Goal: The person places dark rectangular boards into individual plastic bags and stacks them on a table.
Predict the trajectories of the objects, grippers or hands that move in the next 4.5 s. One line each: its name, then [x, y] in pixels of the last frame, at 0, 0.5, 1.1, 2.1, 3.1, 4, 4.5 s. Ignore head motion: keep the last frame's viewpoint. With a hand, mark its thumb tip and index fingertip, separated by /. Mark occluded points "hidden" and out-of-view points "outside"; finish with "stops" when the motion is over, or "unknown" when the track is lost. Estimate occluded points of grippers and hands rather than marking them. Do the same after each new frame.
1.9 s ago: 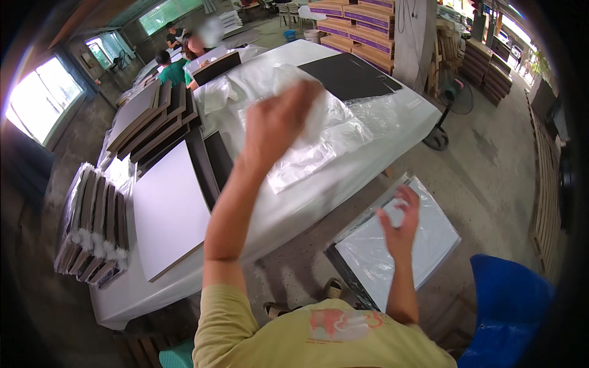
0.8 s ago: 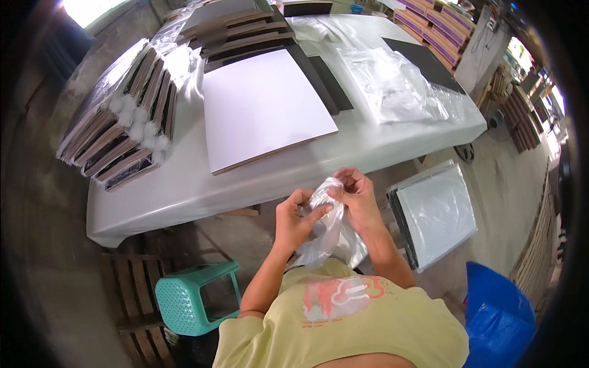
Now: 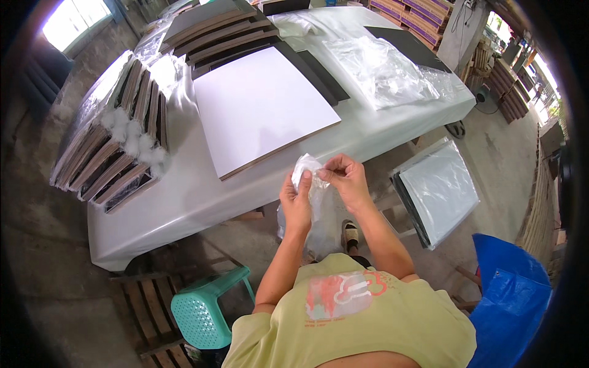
bunch of clear plastic bags: [313, 204] [320, 198] [232, 300] hidden hidden hidden hidden
clear plastic bag: hidden hidden [355, 208] [338, 194] [258, 224] [312, 164] [312, 218]
left hand: [305, 172]/[307, 170] [302, 163]/[300, 168] [207, 304]/[192, 303] [310, 180]/[310, 179] [260, 243]/[261, 228] [275, 236]/[273, 220] [233, 256]/[232, 243]
right hand: [321, 169]/[325, 167] [324, 161]/[325, 158] [415, 157]/[417, 154] [357, 159]/[343, 162] [373, 215]/[346, 207] [422, 117]/[391, 94] [391, 178]/[368, 160]

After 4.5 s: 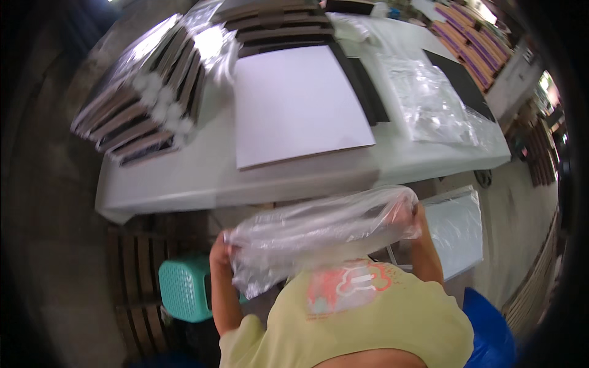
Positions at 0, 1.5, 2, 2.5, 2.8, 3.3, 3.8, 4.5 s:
white and dark board: [297, 104] [299, 124] [305, 118] [296, 40] [293, 12] [313, 13] [337, 183] [338, 170]
bunch of clear plastic bags: hidden [256, 225] [258, 218] [236, 173] [248, 149] [252, 159] [246, 258] hidden
clear plastic bag: [318, 235] [309, 185] [311, 166] [289, 16] outside outside [339, 138] [341, 160]
left hand: [231, 246]/[234, 233] [247, 186]/[247, 180] [235, 173]/[235, 171] [129, 59]/[140, 42] [177, 31]/[177, 35] [195, 70]/[188, 79] [250, 176]/[237, 179] [237, 232]/[234, 235]
right hand: [407, 219]/[391, 193] [386, 173]/[387, 165] [379, 160]/[379, 151] [471, 71]/[456, 49] [422, 45]/[418, 41] [391, 61]/[391, 71] [376, 172]/[383, 158] [399, 213]/[403, 215]

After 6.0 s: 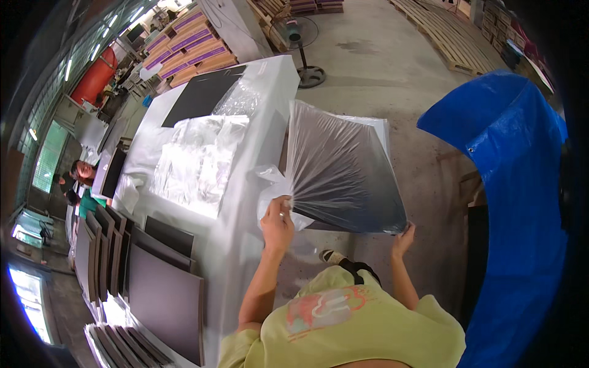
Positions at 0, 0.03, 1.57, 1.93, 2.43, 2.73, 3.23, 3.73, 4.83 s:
white and dark board: [342, 173] [342, 173] [327, 194] stops
bunch of clear plastic bags: [276, 193] [276, 191] [237, 322] [236, 342] outside hidden hidden hidden hidden
clear plastic bag: [341, 167] [341, 167] [327, 194] stops
clear plastic bag: hidden hidden hidden hidden [247, 314] outside outside [226, 346] [232, 364]
left hand: [288, 207]/[289, 200] [286, 203]/[286, 196] [220, 325]/[221, 321] [210, 343]/[215, 340] outside outside outside outside outside
right hand: [403, 230]/[407, 222] [402, 228]/[406, 218] [215, 318]/[215, 315] [213, 329]/[211, 326] [227, 244]/[229, 244] [220, 353]/[217, 350] [252, 356]/[248, 355] [245, 332]/[233, 335] [232, 325]/[210, 306]

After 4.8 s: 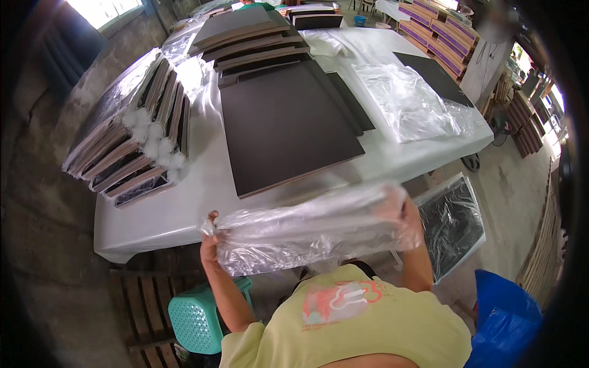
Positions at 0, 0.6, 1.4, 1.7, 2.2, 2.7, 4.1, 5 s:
white and dark board: [287, 129] [287, 129] [296, 147] [307, 148] [323, 120] [299, 57] [312, 186] [436, 212]
bunch of clear plastic bags: hidden [252, 243] [270, 247] [268, 242] [245, 212] [267, 187] [242, 257] [343, 231]
clear plastic bag: [308, 232] [302, 182] [313, 208] [319, 199] [322, 123] [296, 47] [311, 187] [434, 212]
left hand: [225, 237]/[220, 216] [242, 196]/[234, 183] [243, 224]/[239, 219] [249, 213]/[241, 205] [155, 162]/[157, 150] [207, 106]/[205, 119] [268, 288]/[258, 277] [396, 228]/[403, 218]
right hand: [398, 208]/[386, 178] [360, 158]/[361, 143] [376, 184]/[377, 177] [379, 175]/[380, 170] [449, 100]/[433, 80] [379, 72]/[381, 68] [401, 232]/[402, 229] [427, 290]/[430, 287]

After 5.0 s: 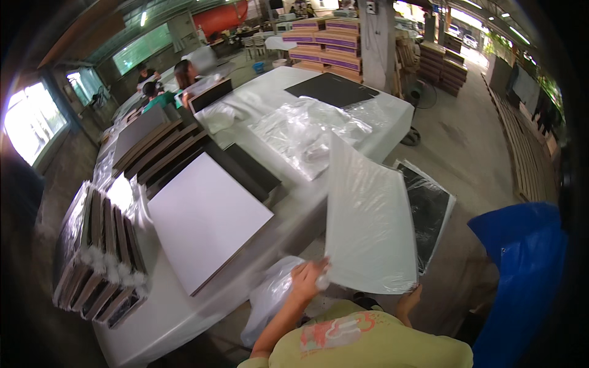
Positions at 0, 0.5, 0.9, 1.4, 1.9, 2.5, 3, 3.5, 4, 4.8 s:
white and dark board: [370, 225] [411, 204] [404, 208] [406, 211] stops
bunch of clear plastic bags: [271, 296] [329, 248] [358, 256] [355, 250] [305, 269] [247, 295] [237, 300] [247, 299] [220, 364] hidden
clear plastic bag: [370, 225] [411, 204] [404, 208] [406, 211] stops
clear plastic bag: hidden hidden hidden hidden hidden hidden hidden hidden [296, 287] [271, 319]
left hand: [324, 270]/[324, 259] [365, 212]/[366, 203] [357, 227]/[353, 226] [345, 231]/[347, 233] [288, 258]/[291, 239] [247, 292]/[253, 289] [241, 289]/[239, 281] [225, 288]/[229, 286] outside [254, 307]/[253, 309]
right hand: [412, 287]/[414, 283] [434, 263]/[436, 261] [425, 270]/[426, 268] [423, 270]/[429, 270] [307, 262]/[306, 251] [251, 281]/[252, 280] [241, 275]/[238, 270] [251, 265]/[249, 258] [336, 226]/[338, 222] [259, 280]/[259, 286]

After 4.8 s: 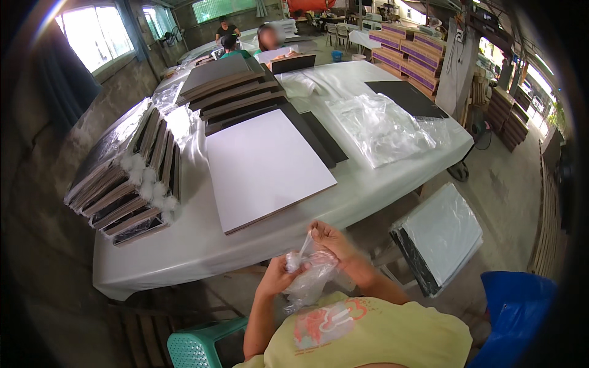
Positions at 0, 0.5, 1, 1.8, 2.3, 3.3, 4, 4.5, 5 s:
white and dark board: [265, 167] [265, 167] [265, 167] [265, 167] [265, 167] [265, 167] [274, 191] [281, 193] [266, 174]
bunch of clear plastic bags: hidden hidden hidden hidden hidden [238, 283] [245, 289] [249, 293] [234, 251]
clear plastic bag: [310, 276] [308, 279] [277, 275] [255, 284] [312, 249] [281, 220] [297, 243] [294, 237] [268, 188]
left hand: [298, 259]/[294, 261] [310, 266]/[302, 243] [190, 264]/[197, 244] [207, 271]/[209, 260] [225, 279]/[229, 269] [220, 236]/[209, 222] [231, 271]/[228, 263] [230, 258]/[226, 251] [176, 216]/[173, 195]
right hand: [316, 232]/[313, 238] [307, 258]/[307, 254] [381, 264]/[363, 258] [381, 225]/[368, 216] [413, 214]/[390, 189] [338, 185]/[347, 177] [358, 218]/[357, 207] [353, 216]/[355, 209] [381, 160]/[373, 145]

